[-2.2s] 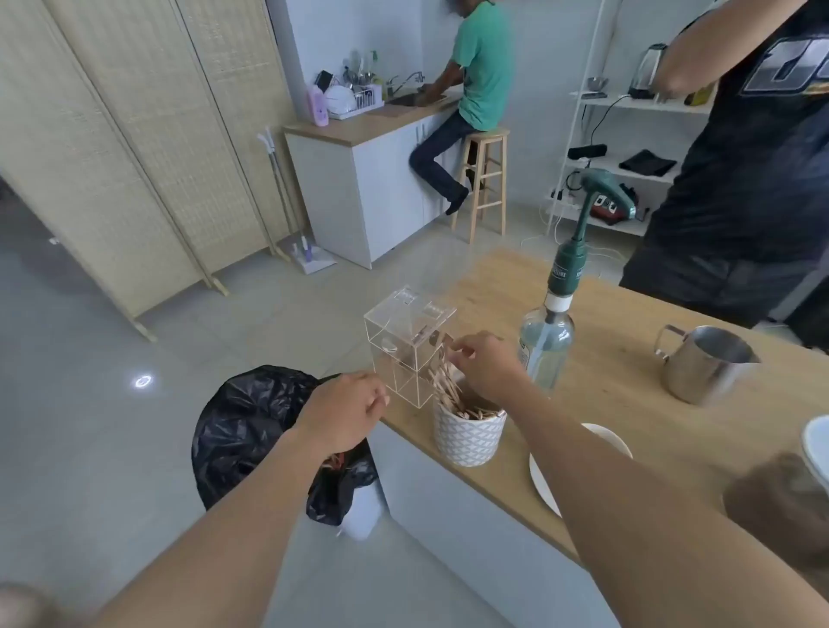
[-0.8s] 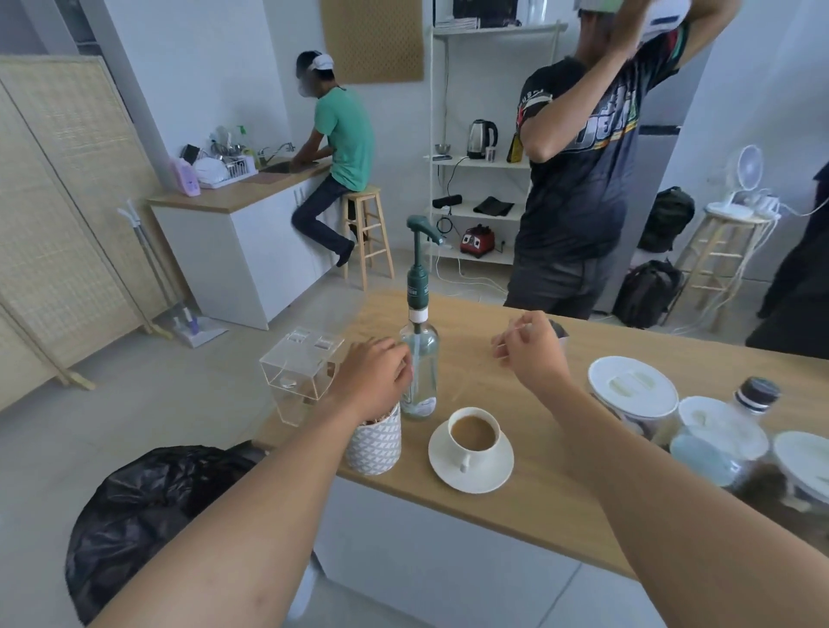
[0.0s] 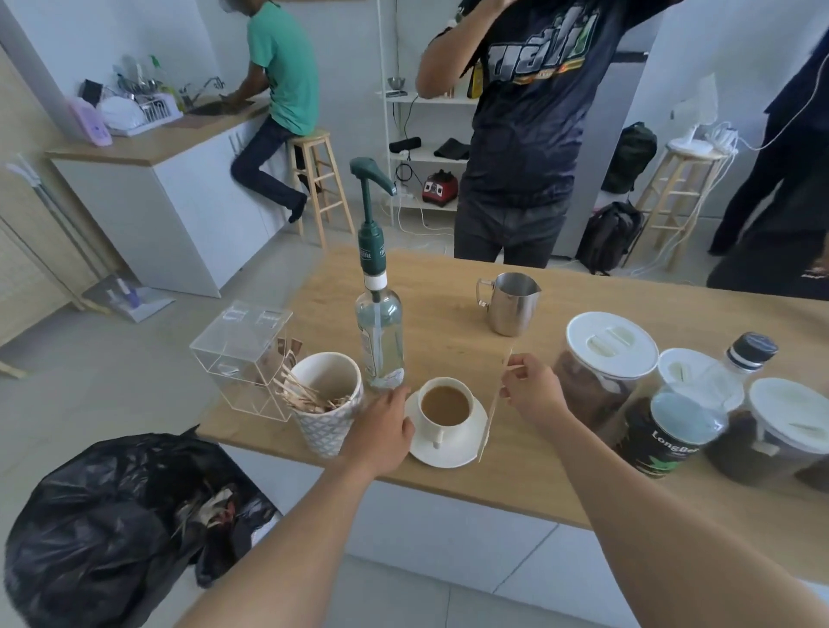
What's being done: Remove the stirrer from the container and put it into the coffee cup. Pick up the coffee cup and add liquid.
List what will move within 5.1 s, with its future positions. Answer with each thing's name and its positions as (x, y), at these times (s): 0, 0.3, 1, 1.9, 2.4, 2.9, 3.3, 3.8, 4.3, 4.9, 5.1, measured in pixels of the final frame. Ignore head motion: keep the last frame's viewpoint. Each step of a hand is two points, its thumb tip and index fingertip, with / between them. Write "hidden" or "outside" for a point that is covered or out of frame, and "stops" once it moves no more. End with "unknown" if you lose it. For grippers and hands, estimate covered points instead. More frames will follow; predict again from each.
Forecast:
wooden stirrer: (495, 405) (477, 421) (473, 420) stops
white coffee cup: (446, 410) (446, 410) (446, 410) (446, 410) (446, 410) (445, 409) (446, 408) (446, 390) (439, 340) (407, 274) (405, 267)
left hand: (408, 415)/(410, 387) (408, 428)/(409, 404) (412, 438)/(409, 415) (409, 432)/(408, 410) (426, 436)/(412, 391) (439, 434)/(432, 388) (438, 434)/(430, 389) (440, 419)/(434, 381) (435, 368)/(427, 332) (394, 310)/(395, 269) (386, 306)/(392, 265)
right hand: (510, 374)/(506, 366) (492, 398)/(484, 390) (481, 399)/(472, 398) (489, 410)/(486, 411) (469, 439)/(477, 407) (449, 442)/(454, 397) (447, 439)/(451, 396) (450, 426)/(457, 380) (431, 374)/(446, 323) (392, 311)/(418, 256) (388, 302)/(416, 249)

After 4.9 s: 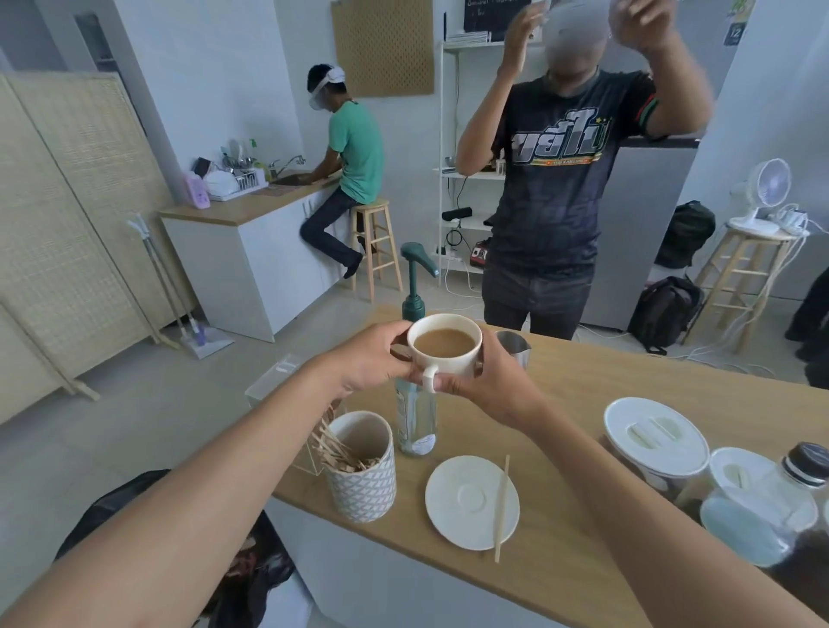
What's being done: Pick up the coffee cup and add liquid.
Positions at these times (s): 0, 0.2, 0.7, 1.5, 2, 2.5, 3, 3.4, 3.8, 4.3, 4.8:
white coffee cup: (444, 348) (443, 341) (442, 340) (442, 341) (450, 332) (447, 327) (442, 325) (445, 321) (437, 321) (441, 320) (443, 318)
left hand: (429, 381)/(434, 341) (422, 376)/(432, 338) (420, 372)/(434, 329) (400, 230)/(395, 237) (433, 239)/(430, 256) (426, 240)/(428, 256) (423, 241)/(426, 259) (424, 244)/(426, 263) stops
right hand: (428, 382)/(457, 330) (424, 373)/(455, 324) (419, 372)/(453, 320) (419, 370)/(451, 318) (428, 362)/(462, 312) (425, 356)/(459, 308) (417, 352)/(456, 303) (420, 347)/(458, 296) stops

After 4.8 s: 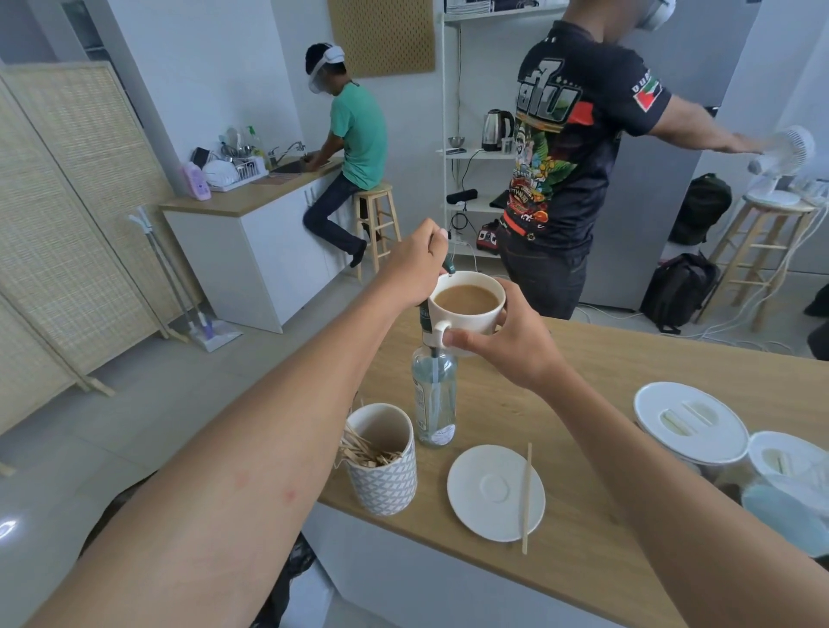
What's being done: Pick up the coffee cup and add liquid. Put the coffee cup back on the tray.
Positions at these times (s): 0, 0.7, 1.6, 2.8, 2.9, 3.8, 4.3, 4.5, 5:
white coffee cup: (466, 306) (467, 311) (472, 313) (503, 355) (505, 361) (516, 439) (506, 466) (505, 471) (501, 476)
left hand: (442, 228)/(440, 252) (441, 229)/(445, 251) (416, 214)/(418, 245) (483, 390)/(489, 333) (490, 396)/(493, 336) (503, 475)/(501, 417) (500, 500)/(493, 440) (499, 503)/(490, 445) (492, 505)/(486, 450)
right hand: (441, 336)/(478, 281) (441, 342)/(478, 287) (446, 345)/(486, 284) (495, 401)/(505, 334) (498, 408)/(508, 341) (520, 485)/(523, 416) (510, 513)/(512, 444) (505, 513)/(510, 447) (503, 514)/(506, 453)

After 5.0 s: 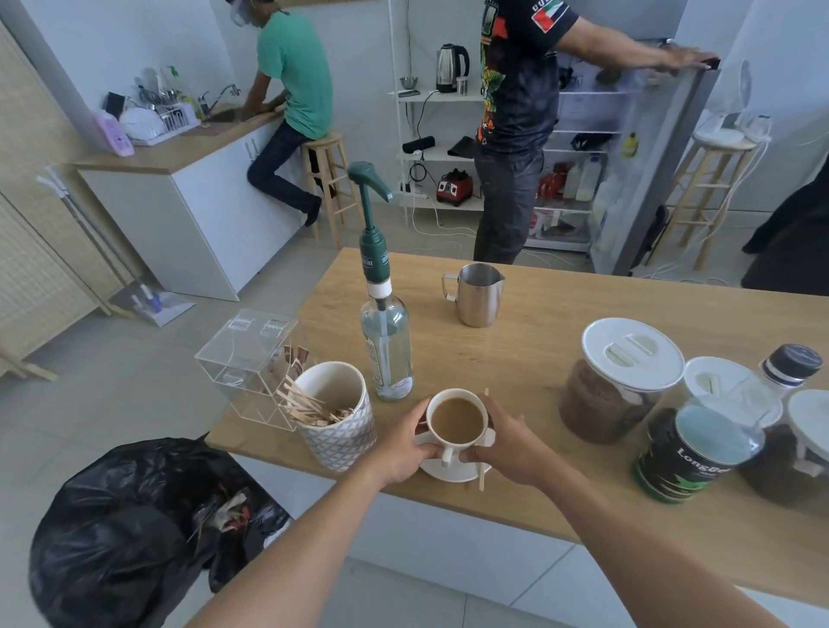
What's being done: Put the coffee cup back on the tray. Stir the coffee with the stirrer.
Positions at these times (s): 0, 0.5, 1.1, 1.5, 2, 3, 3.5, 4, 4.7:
wooden stirrer: (483, 442) (483, 442) (483, 442) (483, 442) (483, 442) (495, 423) (458, 371) (459, 382) (452, 391)
left hand: (449, 450)/(443, 399) (445, 457)/(443, 404) (443, 450)/(439, 403) (434, 453)/(423, 395) (414, 431)/(414, 402) (414, 432)/(412, 412) (410, 435)/(412, 416) stops
right hand: (460, 457)/(462, 400) (457, 463)/(460, 404) (455, 461)/(458, 400) (461, 464)/(468, 401) (500, 427)/(506, 417) (505, 398)/(507, 409) (492, 348)/(495, 351) (479, 385)/(473, 386) (483, 394)/(473, 403)

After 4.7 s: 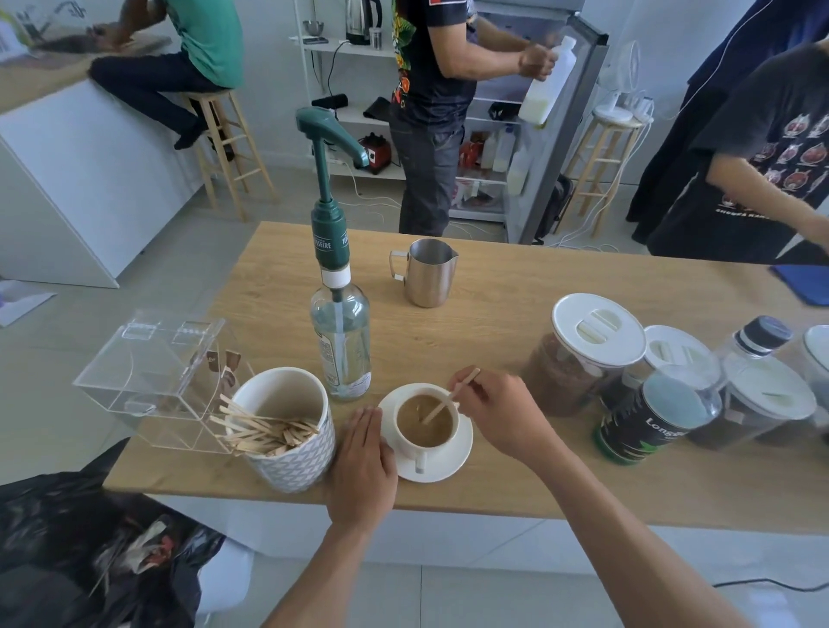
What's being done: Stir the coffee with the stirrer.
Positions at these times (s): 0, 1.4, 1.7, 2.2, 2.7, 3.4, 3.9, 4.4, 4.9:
wooden stirrer: (451, 396) (456, 404) (456, 401) (460, 405) (456, 407) (458, 400) (449, 414) (441, 415) (434, 414)
right hand: (464, 386)/(456, 399) (468, 392)/(457, 403) (466, 387)/(457, 397) (471, 390)/(460, 401) (468, 394)/(457, 404) (471, 395)/(460, 401) (461, 407)/(450, 414) (451, 411)/(438, 418) (447, 411)/(431, 421)

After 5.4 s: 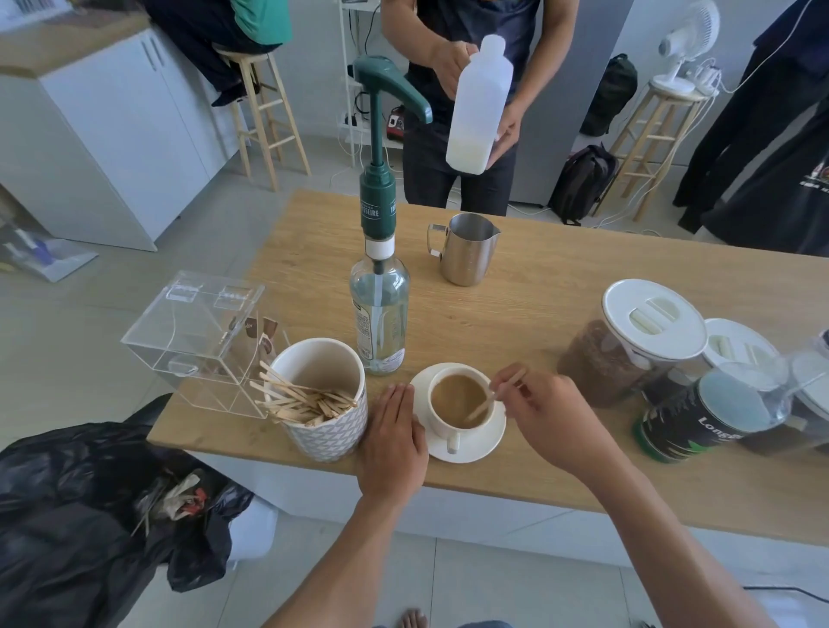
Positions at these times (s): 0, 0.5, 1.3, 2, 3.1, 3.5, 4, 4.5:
wooden stirrer: (495, 395) (499, 371) (491, 391) (512, 383) (506, 371) (515, 377) (506, 371) (504, 376)
right hand: (503, 386)/(493, 402) (511, 364)/(499, 376) (503, 384)/(490, 396) (521, 375)/(510, 389) (511, 363)/(507, 379) (527, 366)/(517, 384) (517, 362)/(511, 379) (511, 362)/(503, 379)

